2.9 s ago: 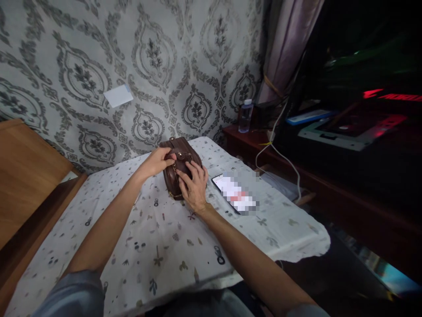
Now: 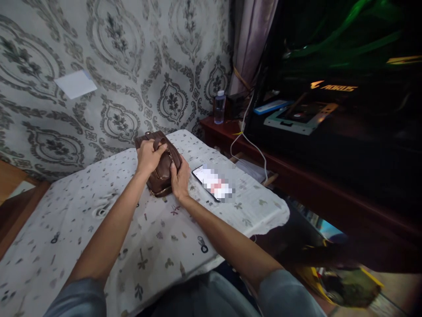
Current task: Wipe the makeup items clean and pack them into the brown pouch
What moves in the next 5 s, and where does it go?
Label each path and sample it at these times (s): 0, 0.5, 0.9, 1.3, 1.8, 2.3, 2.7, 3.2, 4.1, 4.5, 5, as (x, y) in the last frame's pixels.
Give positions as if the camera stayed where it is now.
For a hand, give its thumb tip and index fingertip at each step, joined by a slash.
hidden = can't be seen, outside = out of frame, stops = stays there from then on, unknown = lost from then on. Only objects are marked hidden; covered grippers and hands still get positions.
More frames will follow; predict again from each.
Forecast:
right hand: (174, 163)/(179, 154) (174, 164)/(179, 154) (170, 165)/(176, 151) (158, 172)/(169, 154) (157, 173)/(169, 155) (157, 177)/(168, 155) (161, 175)/(169, 154) (162, 173)/(170, 153) (160, 177)/(180, 150) (163, 174)/(179, 150) (165, 174)/(179, 150)

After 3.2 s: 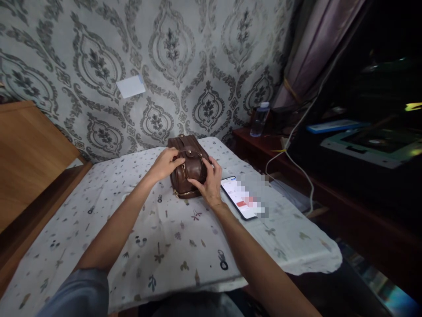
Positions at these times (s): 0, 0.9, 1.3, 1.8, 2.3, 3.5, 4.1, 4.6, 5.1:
left hand: (183, 159)/(178, 164) (190, 161)/(194, 153) (200, 152)/(199, 153) (199, 151)/(195, 153) (199, 151)/(195, 154) (200, 155)/(196, 158) (200, 156)/(196, 159) (202, 157)/(199, 159) (202, 159)/(199, 160)
right hand: (190, 176)/(202, 158) (187, 179)/(212, 157) (191, 177)/(211, 157) (194, 177)/(211, 156) (193, 176)/(209, 158) (197, 181)/(199, 169) (197, 181)/(198, 169) (197, 181)/(196, 170) (197, 181)/(203, 167)

